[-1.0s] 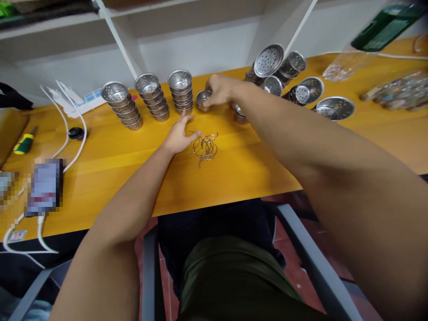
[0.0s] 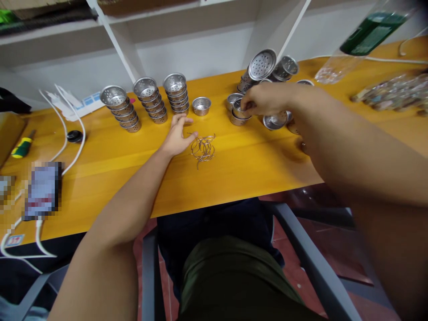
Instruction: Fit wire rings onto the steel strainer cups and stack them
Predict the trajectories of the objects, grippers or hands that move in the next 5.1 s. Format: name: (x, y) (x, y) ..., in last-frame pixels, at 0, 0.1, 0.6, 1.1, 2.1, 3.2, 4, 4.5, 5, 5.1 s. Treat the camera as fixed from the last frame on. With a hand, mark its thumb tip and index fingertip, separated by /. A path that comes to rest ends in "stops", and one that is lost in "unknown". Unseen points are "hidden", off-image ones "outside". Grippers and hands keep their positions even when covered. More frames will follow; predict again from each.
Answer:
steel strainer cup: (241, 109) (241, 96) (192, 125) (194, 125) (205, 90) (204, 100) stops
steel strainer cup: (240, 119) (240, 119) (240, 119) (240, 119) (240, 119) (236, 114) (196, 127) (194, 125) (195, 116) (199, 121)
left hand: (193, 134)/(191, 122) (194, 133)/(193, 120) (200, 138)/(194, 115) (206, 136)/(195, 114) (194, 132)/(191, 119) (195, 133)/(194, 122) (205, 141)/(199, 115) (203, 137)/(192, 111) (200, 130)/(187, 109) (205, 133)/(192, 111)
right hand: (245, 113)/(245, 112) (239, 109)/(238, 107) (192, 133)/(200, 135) (200, 116)/(208, 123) (200, 104)/(198, 88) (242, 124)/(243, 126) (200, 136)/(207, 135) (209, 125)/(213, 127) (198, 128)/(200, 112) (194, 133)/(194, 109)

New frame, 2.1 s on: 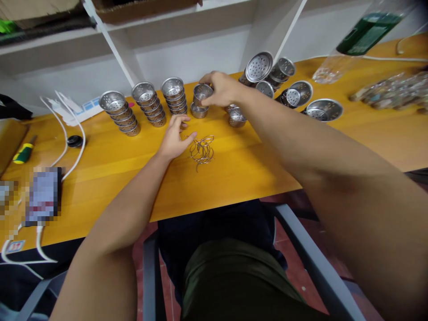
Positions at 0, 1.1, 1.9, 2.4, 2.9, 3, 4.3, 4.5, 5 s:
steel strainer cup: (203, 94) (202, 103) (202, 103) (202, 103) (202, 103) (202, 103) hidden hidden hidden
steel strainer cup: (237, 118) (234, 117) (194, 131) (192, 128) (193, 120) (198, 124) (202, 98) stops
left hand: (193, 135)/(190, 122) (194, 136)/(193, 125) (204, 144)/(197, 117) (202, 139)/(191, 114) (199, 133)/(186, 112) (204, 135)/(191, 114) (194, 135)/(193, 125) (194, 135)/(193, 125) (198, 138)/(197, 122)
right hand: (198, 107)/(196, 91) (241, 126)/(242, 128) (199, 139)/(206, 137) (207, 129)/(211, 130) (196, 131)/(199, 115) (192, 136)/(193, 112) (204, 94)/(212, 90) (228, 118)/(232, 115) (217, 118)/(223, 118)

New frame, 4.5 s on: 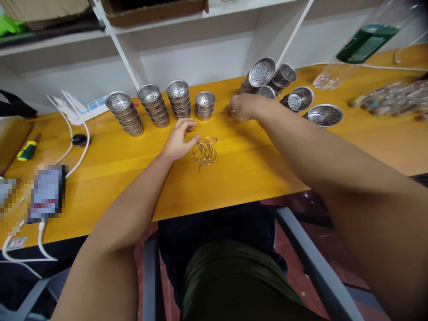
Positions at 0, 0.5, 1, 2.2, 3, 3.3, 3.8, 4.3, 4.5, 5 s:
steel strainer cup: (233, 109) (229, 112) (199, 129) (202, 131) (191, 121) (203, 121) (206, 93) stops
left hand: (197, 136)/(196, 127) (201, 139)/(200, 123) (201, 141)/(199, 120) (208, 146)/(201, 120) (201, 132)/(182, 103) (210, 141)/(197, 111) (199, 138)/(195, 120) (199, 138)/(196, 122) (198, 138)/(195, 121) (201, 140)/(199, 123)
right hand: (231, 120)/(234, 117) (220, 120)/(226, 121) (198, 141)/(194, 139) (197, 137)/(206, 130) (199, 145)/(201, 131) (197, 135)/(199, 110) (202, 103)/(206, 93) (199, 105)/(203, 89) (231, 78)/(228, 73) (257, 97)/(261, 101)

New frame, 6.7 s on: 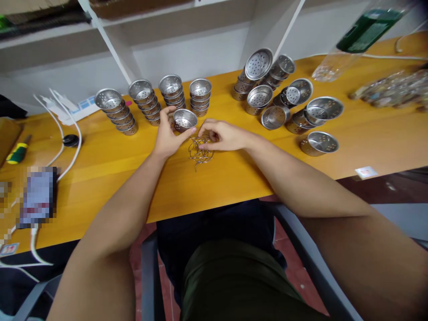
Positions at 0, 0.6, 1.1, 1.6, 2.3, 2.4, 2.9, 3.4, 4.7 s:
steel strainer cup: (184, 120) (206, 67) (200, 83) stops
steel strainer cup: (258, 64) (258, 64) (258, 64) (258, 64) (254, 64) (253, 64) (262, 32) (206, 124) (200, 127)
steel strainer cup: hidden hidden hidden hidden hidden hidden (250, 46) (196, 129) (190, 129)
steel strainer cup: hidden hidden hidden hidden hidden hidden (240, 57) (187, 134) (182, 132)
left hand: (194, 130)/(175, 105) (199, 135)/(189, 113) (194, 132)/(186, 116) (192, 131)/(185, 118) (190, 131)/(184, 117) (190, 132)/(185, 117) (193, 132)/(188, 116) (203, 144)/(198, 124) (200, 146)/(194, 117)
right hand: (198, 149)/(202, 139) (196, 86)/(201, 65) (197, 95)/(199, 79) (193, 88)/(201, 64) (243, 87)/(257, 53) (243, 86)/(257, 54) (241, 68)/(254, 19) (199, 147)/(193, 119) (202, 121)/(194, 118)

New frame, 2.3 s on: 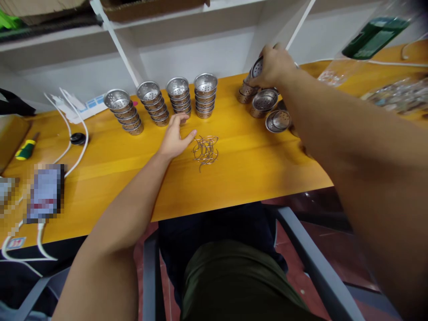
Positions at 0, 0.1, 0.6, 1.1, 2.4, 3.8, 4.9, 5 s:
steel strainer cup: (259, 69) (259, 68) (270, 39) (212, 126) (208, 128) (191, 116) (231, 107) (229, 109)
steel strainer cup: hidden hidden (256, 51) (201, 130) (195, 130) (181, 121) stops
steel strainer cup: hidden hidden (246, 61) (192, 135) (187, 133) (176, 127) (183, 133) (184, 131)
left hand: (194, 132)/(189, 118) (194, 133)/(189, 119) (198, 133)/(193, 118) (208, 146)/(202, 126) (204, 147)/(199, 119) (197, 132)/(182, 107) (188, 117)/(184, 116) (190, 120)/(183, 111)
right hand: (247, 90)/(262, 58) (248, 89)/(262, 59) (246, 72)/(260, 25) (204, 148)/(198, 121) (208, 123)/(200, 120) (217, 117)/(223, 128) (219, 109)/(230, 91) (218, 116)/(230, 96)

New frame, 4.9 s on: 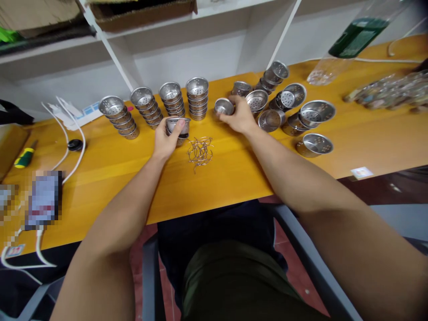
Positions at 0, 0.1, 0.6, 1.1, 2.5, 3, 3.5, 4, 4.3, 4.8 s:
steel strainer cup: (177, 126) (178, 124) (185, 123) (188, 125) (177, 118) (209, 112) (219, 105) stops
steel strainer cup: (178, 136) (179, 134) (177, 131) (180, 133) (170, 128) (185, 135) (182, 127) (182, 128) (184, 128) (186, 130)
left hand: (181, 121)/(178, 119) (184, 123)/(177, 115) (198, 140)/(182, 114) (200, 139)/(189, 115) (190, 130)/(172, 111) (201, 147)/(189, 118) (195, 139)/(178, 114) (195, 140)/(178, 113) (196, 141)/(180, 116) (198, 144)/(187, 120)
right hand: (213, 111)/(223, 93) (212, 118)/(224, 98) (207, 112)/(207, 107) (192, 136)/(189, 136) (192, 148)/(197, 140) (201, 132)/(202, 98) (212, 113)/(213, 111) (208, 114)/(214, 107) (200, 126)/(188, 122) (190, 143)/(193, 139)

